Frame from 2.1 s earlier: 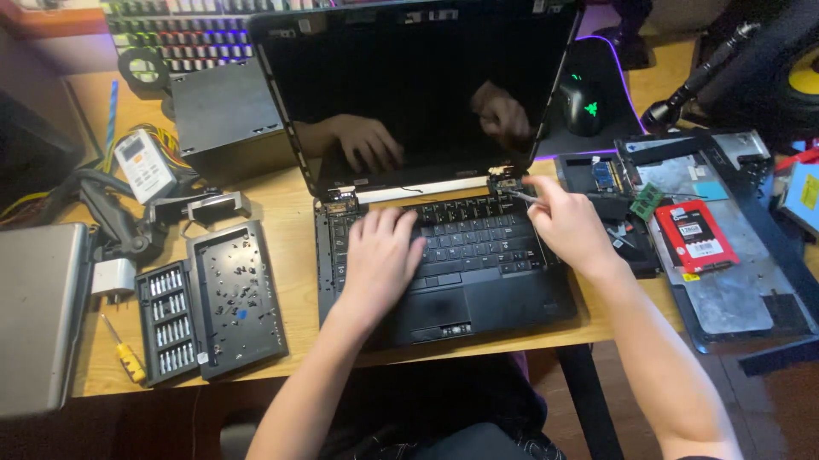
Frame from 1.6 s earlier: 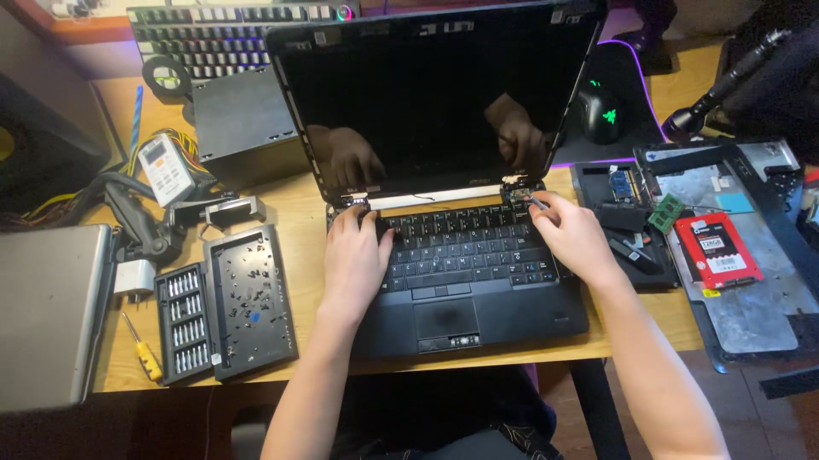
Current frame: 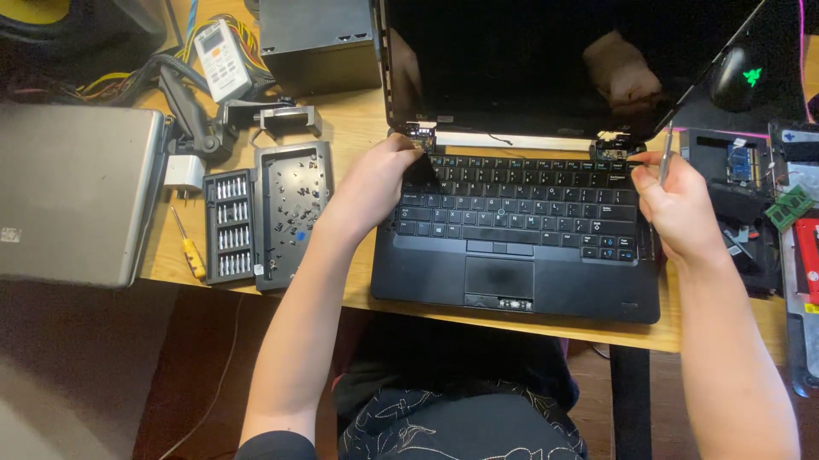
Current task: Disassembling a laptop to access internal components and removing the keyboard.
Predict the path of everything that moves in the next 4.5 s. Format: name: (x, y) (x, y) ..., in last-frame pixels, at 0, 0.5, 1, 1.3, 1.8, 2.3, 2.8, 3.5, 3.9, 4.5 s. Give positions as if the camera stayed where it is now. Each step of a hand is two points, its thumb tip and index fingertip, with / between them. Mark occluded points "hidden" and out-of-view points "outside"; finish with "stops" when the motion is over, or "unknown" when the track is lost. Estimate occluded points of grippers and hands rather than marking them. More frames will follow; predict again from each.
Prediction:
silver precision screwdriver: (667, 156) (659, 159) (667, 155) (668, 155) (671, 153) (457, 172) (433, 162) (423, 159) (423, 150) (416, 141)
left hand: (397, 168)/(420, 151) (423, 168)/(423, 155) (416, 173)/(421, 153) (391, 170)/(416, 132) (393, 172)/(403, 144) (388, 176)/(401, 153) (400, 167)/(401, 154) (390, 174)/(398, 152) (396, 180)/(404, 158) (391, 181)/(406, 156)
right hand: (635, 171)/(631, 163) (631, 166)/(624, 158) (637, 166)/(629, 162) (638, 165)/(633, 161) (652, 166)/(650, 167) (464, 183)/(453, 157) (440, 176)/(432, 154) (428, 173)/(423, 156) (423, 161)/(425, 152) (423, 152)/(429, 150)

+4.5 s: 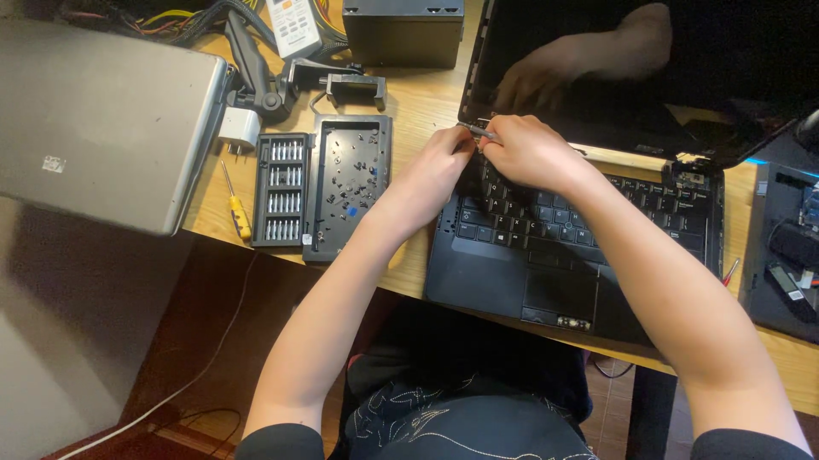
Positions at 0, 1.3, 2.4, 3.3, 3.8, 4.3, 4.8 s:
silver precision screwdriver: (481, 132) (593, 306) (742, 257) (609, 292) (249, 194) (253, 183) (258, 197)
left hand: (451, 170)/(471, 146) (491, 296)/(482, 251) (522, 292)/(540, 264) (584, 327)/(591, 291) (249, 213)/(243, 211) (260, 201)/(252, 194) (339, 210)/(332, 203)
right hand: (488, 144)/(491, 143) (575, 310)/(570, 281) (745, 263)/(735, 238) (613, 304)/(614, 276) (617, 292)/(637, 245) (598, 288)/(609, 251) (742, 290)/(739, 281)

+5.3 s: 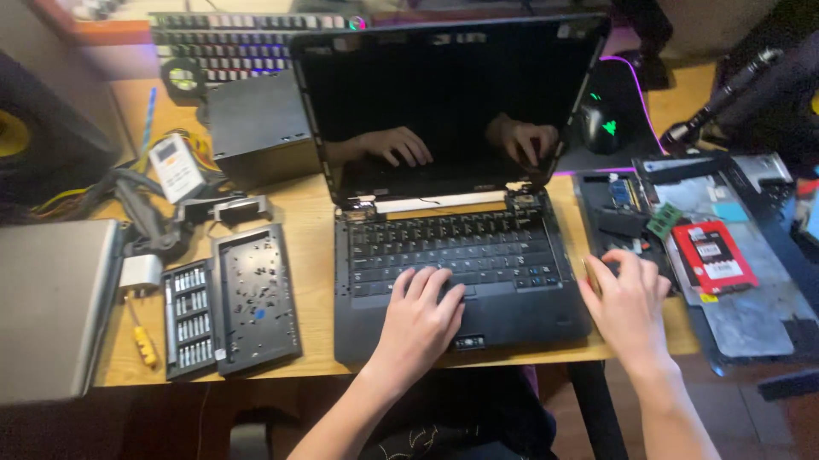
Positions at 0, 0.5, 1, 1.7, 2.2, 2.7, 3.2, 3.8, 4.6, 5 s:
small red screwdriver: (591, 279) (594, 293) (603, 294) (503, 198) (492, 208) (494, 208) (463, 214) (442, 216) (422, 219) (415, 223)
left hand: (460, 308)/(460, 287) (442, 275)/(441, 251) (427, 267)/(424, 240) (397, 239)/(389, 221) (390, 242)/(388, 223) (384, 246)/(388, 221) (378, 248)/(383, 220) (379, 249)/(384, 226) stops
right hand: (583, 283)/(587, 263) (601, 277)/(604, 268) (601, 299)/(611, 295) (518, 192)/(508, 188) (518, 204)/(494, 202) (513, 203)/(493, 202) (467, 216)/(463, 213) (447, 221)/(443, 213) (420, 226)/(419, 220) (412, 232)/(419, 222)

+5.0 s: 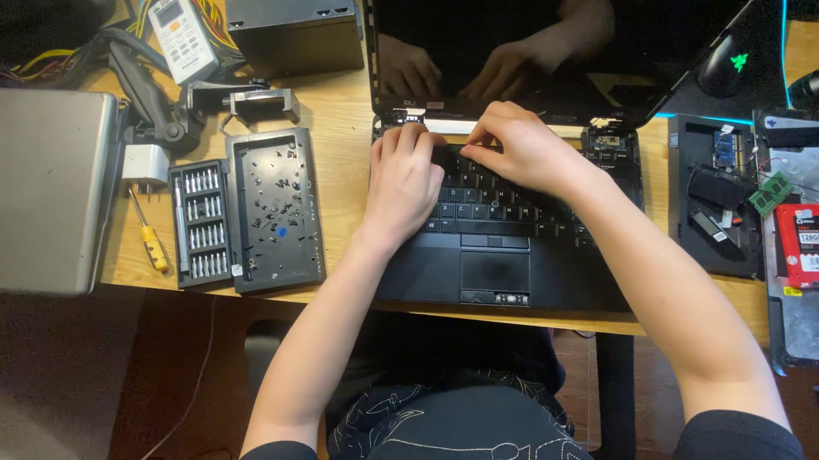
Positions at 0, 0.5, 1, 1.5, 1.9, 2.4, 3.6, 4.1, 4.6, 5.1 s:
small red screwdriver: (471, 144) (481, 148) (479, 148) (426, 138) (417, 135) (419, 134) (422, 136) (422, 136) (418, 143) (439, 175)
left hand: (431, 165)/(438, 142) (386, 141)/(388, 129) (389, 140)/(390, 133) (389, 139)/(385, 126) (393, 140)/(388, 125) (390, 138)/(395, 126) (391, 142)/(402, 130) (389, 140)/(402, 134) (393, 137)/(390, 120) (390, 138)/(383, 114)
right hand: (467, 156)/(477, 145) (466, 163)/(483, 143) (465, 164)/(480, 145) (438, 141)/(428, 134) (427, 137)/(422, 132) (426, 136)/(423, 129) (428, 132)/(433, 131) (429, 131)/(432, 129) (428, 143)/(426, 133) (420, 211)/(426, 141)

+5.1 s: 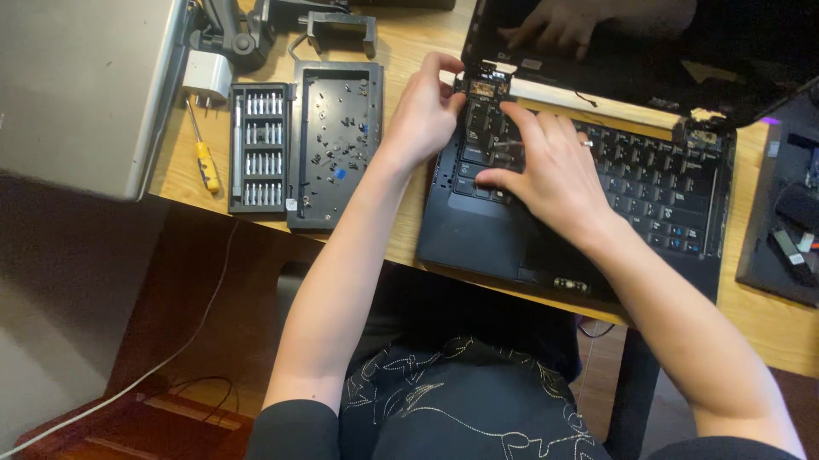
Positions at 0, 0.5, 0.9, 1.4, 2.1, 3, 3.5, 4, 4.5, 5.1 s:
black laptop keyboard: (601, 179) (601, 179) (594, 170) (580, 177) (577, 174) (574, 170) (593, 179) (627, 187) (626, 184) (643, 174)
small red screwdriver: (514, 144) (611, 195) (591, 179) (596, 173) (603, 171) (586, 136) (693, 152) hidden hidden hidden
left hand: (460, 95)/(457, 67) (483, 225)/(499, 118) (480, 203)/(480, 88) (484, 157)/(474, 94) (477, 113)/(471, 96) (465, 100)/(468, 92) (469, 93)/(467, 85) (525, 98)/(496, 97) (546, 78)/(516, 99) (550, 83)/(525, 92)
right hand: (484, 180)/(509, 104) (572, 201)/(597, 131) (566, 196)/(598, 127) (568, 185)/(603, 130) (567, 177)/(594, 124) (567, 140)/(585, 133) (653, 141)/(659, 126) (720, 195)/(723, 176) (708, 201)/(715, 176) (704, 173)/(705, 172)

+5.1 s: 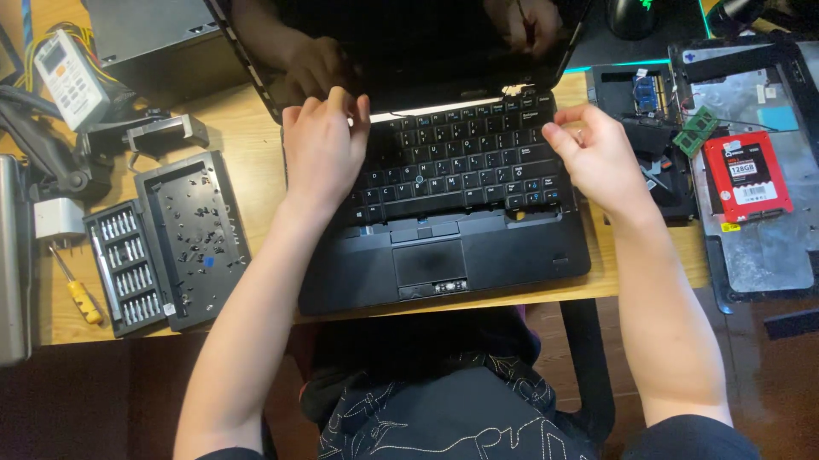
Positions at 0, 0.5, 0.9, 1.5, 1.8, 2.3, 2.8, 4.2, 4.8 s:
black laptop keyboard: (435, 164) (444, 171) (441, 169) (441, 151) (443, 151) (449, 156) (427, 150) (483, 386) (578, 297)
left hand: (365, 103)/(349, 117) (319, 205)/(347, 173) (313, 217)/(310, 192) (306, 197)/(295, 187) (310, 195)/(299, 189) (310, 198)/(301, 195) (286, 190)/(269, 156) (327, 444)/(329, 409) (420, 292)/(385, 241)
right hand: (546, 129)/(552, 127) (554, 133)/(559, 105) (563, 137)/(558, 114) (574, 138)/(558, 138) (575, 135)/(560, 136) (572, 137)/(556, 136) (566, 132)/(572, 86) (643, 347)/(608, 321) (808, 331)/outside

